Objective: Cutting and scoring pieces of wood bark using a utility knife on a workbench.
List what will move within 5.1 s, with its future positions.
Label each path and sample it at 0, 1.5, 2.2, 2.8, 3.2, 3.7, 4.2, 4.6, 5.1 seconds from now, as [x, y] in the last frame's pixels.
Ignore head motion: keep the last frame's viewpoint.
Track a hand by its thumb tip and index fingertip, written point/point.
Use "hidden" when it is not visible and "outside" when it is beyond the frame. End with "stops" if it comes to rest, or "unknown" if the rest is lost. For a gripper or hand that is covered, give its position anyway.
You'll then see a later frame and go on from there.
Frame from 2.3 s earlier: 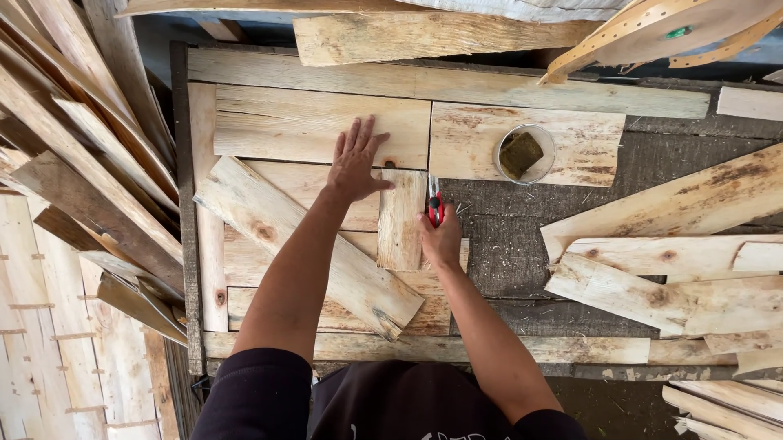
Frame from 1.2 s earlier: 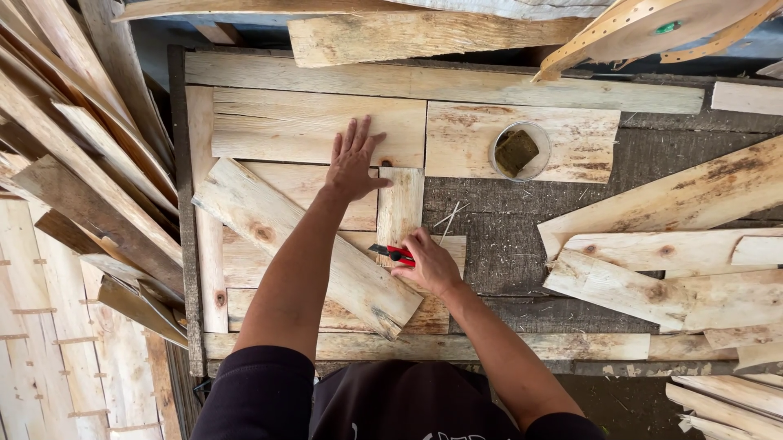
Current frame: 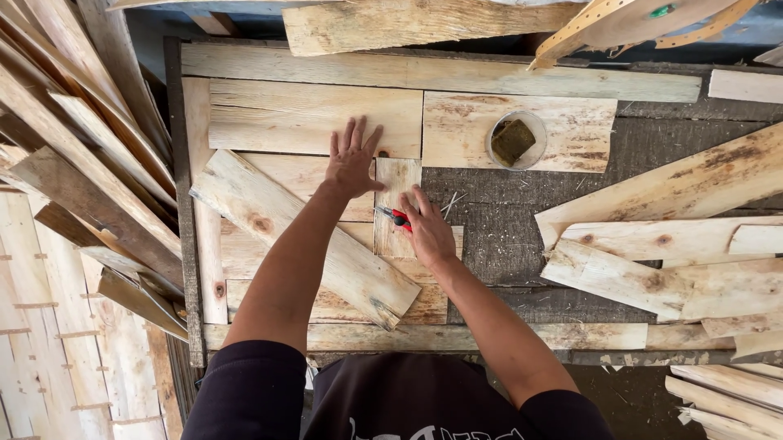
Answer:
red utility knife: [395, 218] [395, 222] [395, 223] [393, 222] [402, 222] [413, 222] [422, 224] [430, 223] [448, 220]
right hand: [400, 233]/[401, 195] [419, 228]/[391, 211] [416, 227]/[390, 217] [430, 227]/[390, 214] [436, 226]/[400, 214] [446, 227]/[408, 212] [454, 228]/[419, 215] [467, 230]/[427, 216] [456, 226]/[445, 210]

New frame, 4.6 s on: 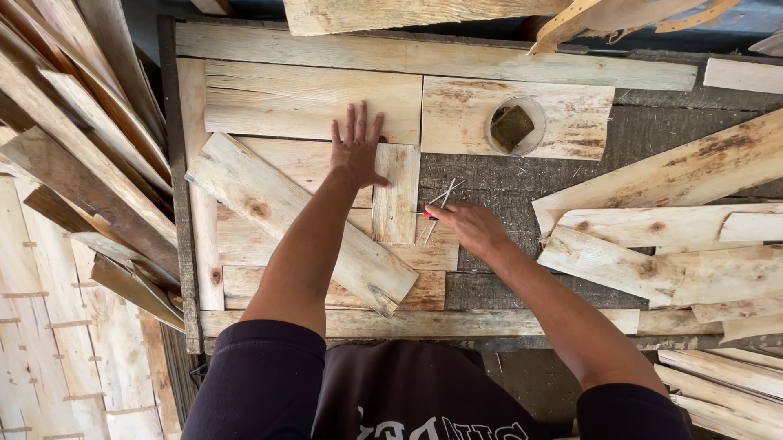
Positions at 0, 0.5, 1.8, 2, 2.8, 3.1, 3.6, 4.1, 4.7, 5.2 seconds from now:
red utility knife: [431, 214] [448, 211] [466, 203] [447, 211] [422, 189] [417, 191] [476, 248] [527, 252] [537, 248] [519, 256]
short rectangular veneer piece: [395, 194] [396, 194] [394, 195] [392, 190] [391, 199] [390, 202] [443, 274] [475, 245] [479, 242] [478, 236]
thin wood sliver: [445, 196] [445, 196] [438, 202] [421, 205] hidden hidden hidden hidden hidden hidden
left hand: [389, 191]/[379, 111] [390, 192]/[379, 111] [394, 186]/[380, 141] [413, 216]/[409, 211] [437, 388]/[435, 365] [397, 285]/[395, 278] [420, 255]/[419, 256] [443, 259]/[447, 264] [466, 258]/[475, 233] [473, 252]/[479, 226]
right hand: [467, 221]/[427, 206] [456, 217]/[445, 200] [459, 210]/[463, 206] [431, 227]/[430, 226] [401, 205]/[416, 203] [399, 206]/[415, 199] [463, 256]/[463, 253] [509, 256]/[513, 253] [526, 257]/[526, 249] [514, 273]/[526, 246]

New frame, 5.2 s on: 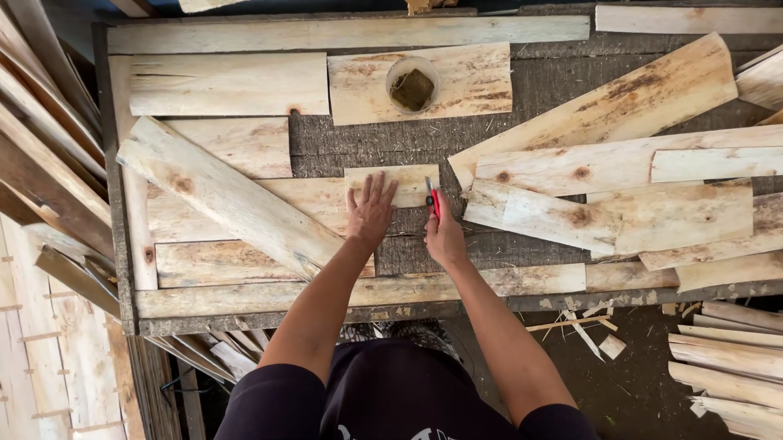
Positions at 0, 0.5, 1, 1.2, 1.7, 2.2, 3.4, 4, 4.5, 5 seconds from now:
red utility knife: [433, 200] [413, 189] [411, 185] [410, 185] [410, 184] [409, 187] [408, 195] [410, 204] [415, 226] [413, 205]
right hand: [430, 217]/[440, 190] [414, 207]/[422, 173] [409, 202]/[419, 172] [410, 204]/[420, 171] [409, 204]/[419, 171] [409, 207]/[420, 172] [406, 216]/[418, 180] [406, 227]/[420, 192] [408, 246]/[421, 214] [411, 226]/[425, 194]

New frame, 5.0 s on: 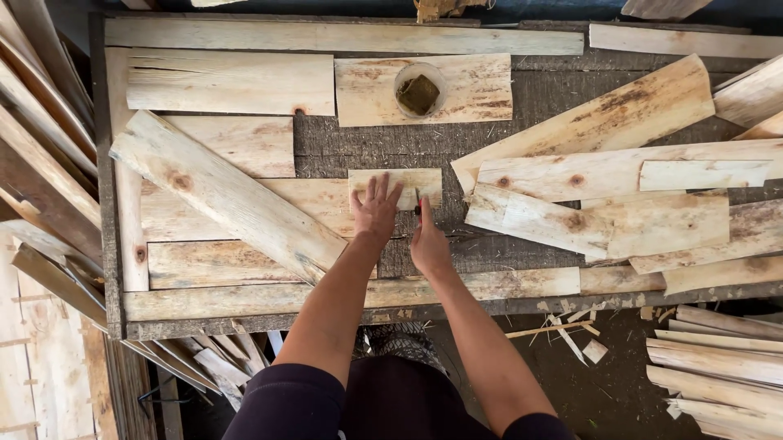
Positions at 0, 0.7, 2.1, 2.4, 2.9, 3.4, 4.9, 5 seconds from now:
red utility knife: [418, 208] [414, 188] [413, 188] [413, 186] [415, 191] [417, 202] [418, 186] [418, 186]
right hand: [417, 229]/[430, 197] [411, 206]/[425, 174] [411, 203]/[425, 170] [412, 204]/[424, 171] [413, 209]/[424, 175] [413, 221]/[426, 186] [416, 202]/[428, 170] [416, 202]/[427, 170]

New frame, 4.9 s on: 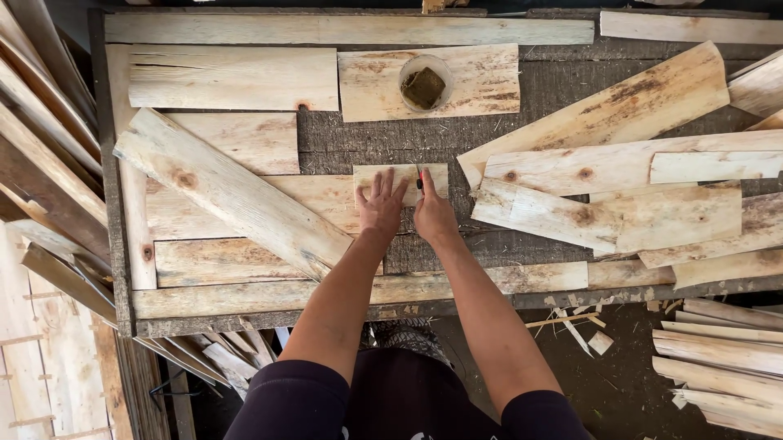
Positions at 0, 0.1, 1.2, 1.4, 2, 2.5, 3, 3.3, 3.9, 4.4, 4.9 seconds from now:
red utility knife: [421, 182] [421, 182] [420, 211] [422, 227] [421, 180] [418, 177] [421, 225] [442, 231] [456, 176] [443, 261] [410, 214]
short rectangular veneer piece: [400, 185] [400, 185] [401, 183] [400, 179] [401, 182] [400, 181] [384, 181] [385, 182] [386, 186] [387, 206] [373, 204]
small veneer offcut: hidden hidden hidden hidden hidden hidden [434, 182] [434, 182] [434, 190] [412, 346] hidden
left hand: [393, 208]/[407, 177] [396, 206]/[407, 176] [390, 208]/[407, 175] [389, 203]/[404, 172] [399, 204]/[407, 174] [397, 203]/[406, 173] [397, 200]/[404, 172] [398, 200]/[404, 174] [372, 200]/[344, 178] [362, 217]/[359, 219] [366, 233]/[361, 232]
right hand: [419, 199]/[431, 165] [419, 199]/[431, 165] [417, 233]/[429, 199] [416, 247]/[430, 215] [420, 197]/[432, 164] [416, 193]/[428, 161] [417, 246]/[429, 215] [433, 242]/[443, 233] [439, 194]/[454, 190] [435, 280]/[442, 282] [391, 230]/[396, 220]

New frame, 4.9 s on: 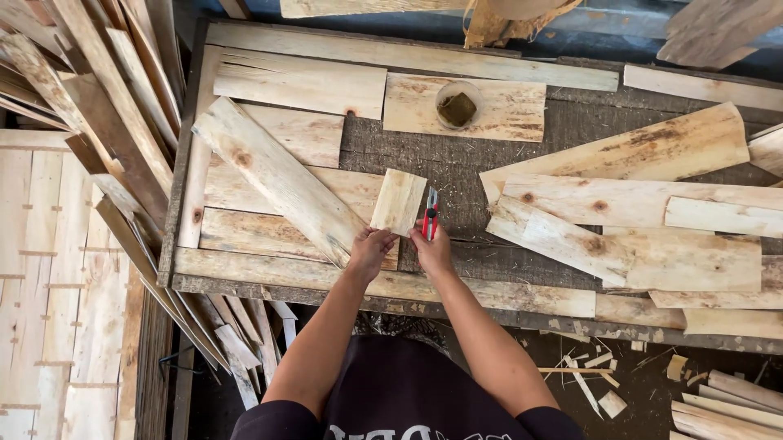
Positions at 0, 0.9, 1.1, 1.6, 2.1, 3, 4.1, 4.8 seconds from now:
red utility knife: [431, 218] [395, 152] [389, 151] [386, 150] [387, 149] [375, 138] [364, 123] [367, 150]
short rectangular veneer piece: [399, 203] [364, 145] stops
left hand: [387, 228]/[383, 228] [338, 164]/[334, 142] [340, 167]/[339, 143] [342, 168]/[338, 143] [340, 169]/[342, 141] [348, 167]/[345, 144] [348, 167]/[345, 144] [336, 164]/[332, 148]
right hand: [411, 228]/[417, 221] [378, 166]/[382, 161] [376, 166]/[383, 161] [375, 166]/[381, 161] [372, 162]/[384, 160] [370, 150]/[376, 140] [375, 143]/[370, 117] [366, 161]/[372, 163]

